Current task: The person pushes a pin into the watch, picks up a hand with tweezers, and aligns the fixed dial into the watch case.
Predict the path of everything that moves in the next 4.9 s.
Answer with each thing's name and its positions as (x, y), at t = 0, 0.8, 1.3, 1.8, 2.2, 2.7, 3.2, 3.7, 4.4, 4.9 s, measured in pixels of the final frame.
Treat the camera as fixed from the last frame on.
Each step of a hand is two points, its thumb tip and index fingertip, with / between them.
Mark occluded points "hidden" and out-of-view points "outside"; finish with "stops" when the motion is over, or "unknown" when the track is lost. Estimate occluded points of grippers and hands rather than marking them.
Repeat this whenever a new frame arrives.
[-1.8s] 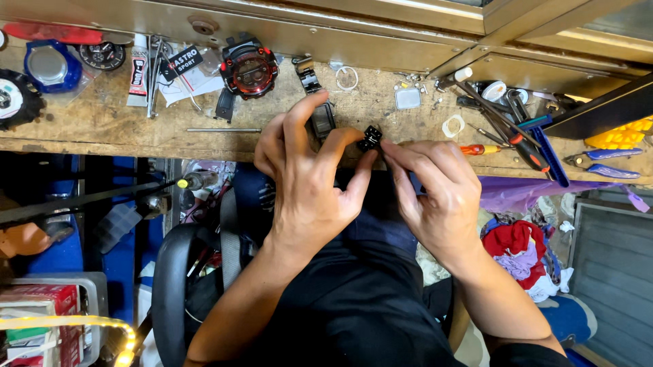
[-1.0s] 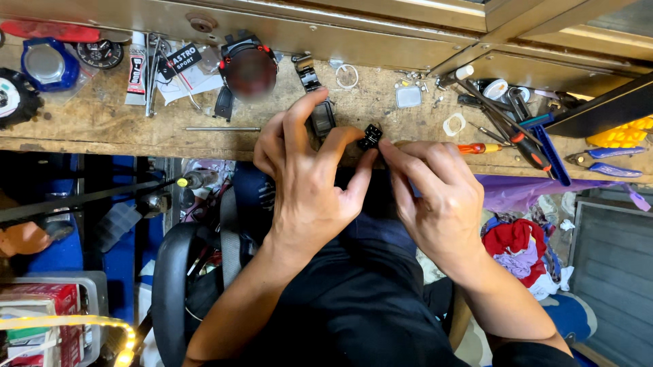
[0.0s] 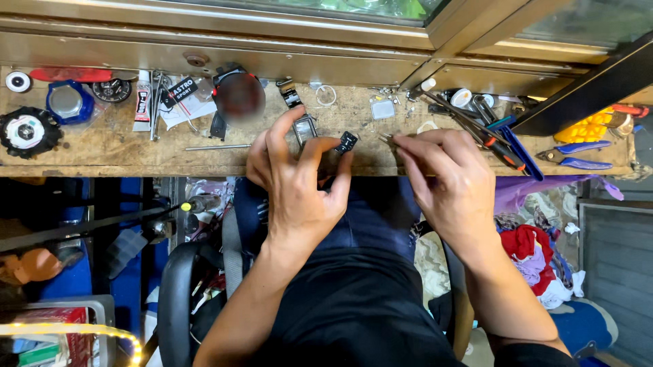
left hand: (347, 154)/(337, 148) (342, 159)/(332, 149) (344, 158)/(333, 149) (344, 158)/(334, 149) (343, 158)/(333, 147) (345, 158)/(334, 144) (347, 150)/(339, 134) (341, 148)/(330, 133) stops
right hand: (403, 149)/(402, 139) (395, 142)/(388, 134) stops

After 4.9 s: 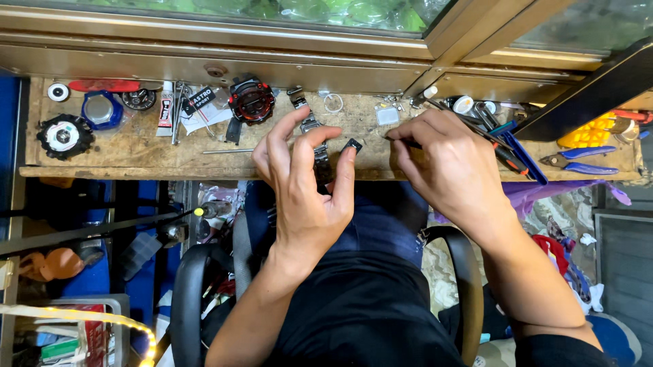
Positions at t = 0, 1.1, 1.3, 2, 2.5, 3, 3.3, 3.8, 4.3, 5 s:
black tweezers: (402, 142) (400, 147) (388, 145) (381, 144) (401, 151) (392, 156) (391, 157) (389, 156) (394, 157) (387, 158)
left hand: (351, 152)/(337, 136) (365, 162)/(368, 144) (370, 164)/(369, 142) (369, 162)/(371, 146) (369, 170)/(374, 159) (374, 174)/(378, 161) (373, 172)/(377, 160) (372, 172)/(378, 163) stops
right hand: (398, 143)/(396, 137) (396, 152)/(392, 141) (392, 151)/(388, 138) (389, 147)/(382, 139) (408, 157)/(405, 141) (403, 169)/(398, 156) (401, 169)/(396, 155) (398, 166)/(393, 157) (402, 164)/(395, 149) (398, 166)/(390, 155)

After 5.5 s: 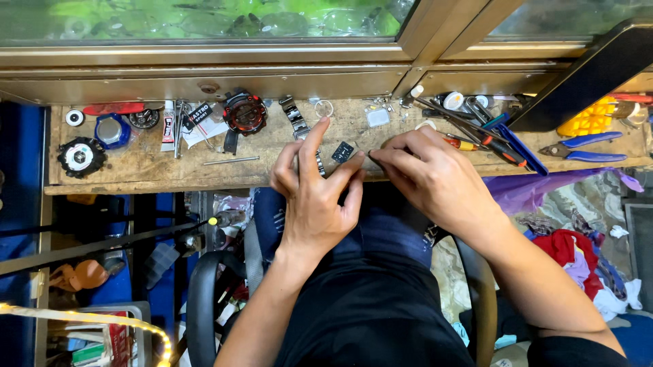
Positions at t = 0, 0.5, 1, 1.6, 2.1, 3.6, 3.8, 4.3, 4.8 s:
black tweezers: (371, 157) (376, 154) (389, 154) (416, 170) (423, 205) (452, 206) (464, 207) (413, 187) (397, 195)
tiny silver watch hand: hidden (370, 150) (363, 149) (371, 166) (379, 181) (394, 200) (393, 201) (395, 199) (390, 194)
left hand: (358, 170)/(364, 163) (366, 155)/(363, 154) (359, 152)/(360, 157) (352, 174)/(357, 174) (371, 190)/(370, 189) (390, 208)/(388, 207) (384, 209)/(383, 200) (385, 207)/(382, 197) (382, 204)/(380, 194)
right hand: (383, 166)/(374, 154) (385, 161)/(379, 149) (397, 163)/(390, 152) (401, 182)/(386, 168) (387, 190)/(388, 181) (399, 206)/(400, 196) (445, 203)/(472, 167) (438, 211)/(412, 197) (434, 207)/(406, 193)

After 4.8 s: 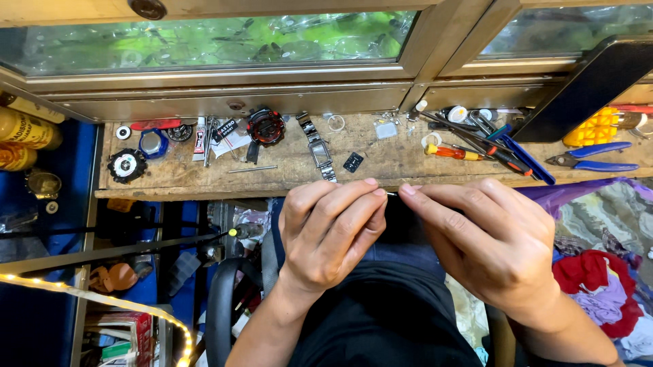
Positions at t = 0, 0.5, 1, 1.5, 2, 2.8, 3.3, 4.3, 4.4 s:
black tweezers: (397, 194) (390, 182) (377, 167) (389, 168) stops
tiny silver watch hand: (391, 193) (382, 181) (369, 166) (359, 161) hidden hidden hidden hidden hidden
left hand: (383, 202)/(381, 193) (352, 181)/(351, 172) (340, 171)/(333, 158) (346, 174)/(336, 159) (347, 172)/(343, 160) stops
right hand: (430, 204)/(404, 192) (413, 191)/(397, 183) (393, 175)/(380, 170) (380, 171)/(367, 170) (378, 171)/(363, 163) stops

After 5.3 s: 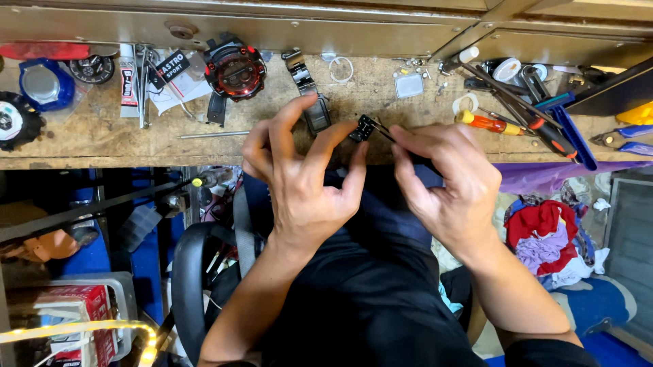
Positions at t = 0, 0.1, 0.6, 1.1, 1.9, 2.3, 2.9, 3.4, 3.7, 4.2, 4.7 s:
black tweezers: (387, 134) (380, 137) (379, 138) (377, 137) (376, 137) (375, 138) (380, 139) (384, 140) (398, 142) (410, 130) (430, 121)
right hand: (399, 142)/(398, 133) (393, 146)/(393, 139) (389, 156)/(386, 136) (391, 153)/(385, 136) (390, 153)/(383, 136) (390, 156)/(380, 134) (400, 161)/(378, 134) (397, 159)/(384, 141) (402, 152)/(399, 130) (419, 136)/(410, 116) (429, 124)/(427, 105)

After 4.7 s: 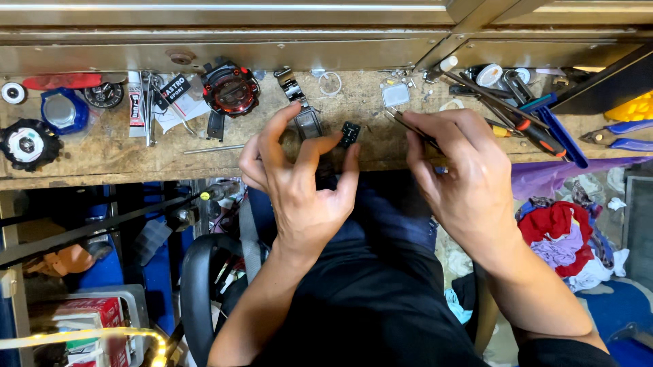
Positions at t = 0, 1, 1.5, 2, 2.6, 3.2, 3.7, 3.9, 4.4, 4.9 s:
black tweezers: (414, 129) (408, 131) (409, 132) (409, 131) (411, 132) (425, 143) (349, 204) (367, 222) (385, 232) (385, 230)
left hand: (353, 143)/(340, 140) (356, 143)/(337, 140) (350, 147)/(336, 141) (343, 148)/(331, 138) (344, 149)/(331, 137) (323, 148)/(322, 124) (240, 122)/(356, 79) (233, 132)/(360, 93) (246, 142)/(397, 116) (252, 141)/(404, 122)
right hand: (414, 133)/(410, 115) (408, 132)/(402, 121) (410, 133)/(400, 124) (409, 134)/(402, 123) (411, 134)/(401, 123) (413, 139)/(404, 131) (365, 217)/(351, 202) (364, 229)/(354, 215) (377, 241)/(367, 226) (376, 238)/(365, 225)

